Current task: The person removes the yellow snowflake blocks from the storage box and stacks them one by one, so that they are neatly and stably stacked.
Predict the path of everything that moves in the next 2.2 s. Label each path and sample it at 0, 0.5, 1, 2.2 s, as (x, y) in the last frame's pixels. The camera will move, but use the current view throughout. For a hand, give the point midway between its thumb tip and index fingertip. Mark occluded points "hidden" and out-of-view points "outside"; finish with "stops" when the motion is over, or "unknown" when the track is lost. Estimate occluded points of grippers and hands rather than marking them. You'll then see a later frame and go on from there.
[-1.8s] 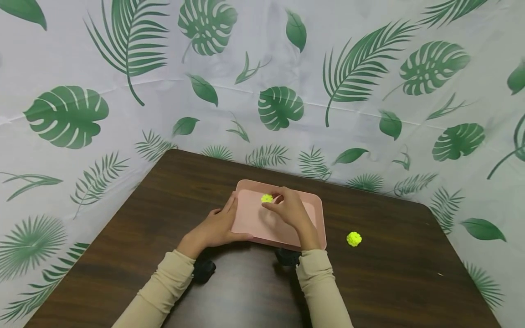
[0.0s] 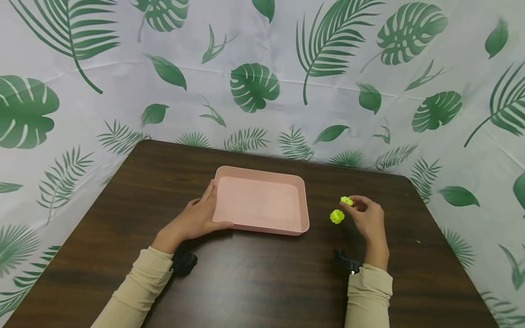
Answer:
yellow snowflake block: (347, 200) (342, 210) stops
right hand: (347, 201) (343, 209) (341, 211) (304, 190)

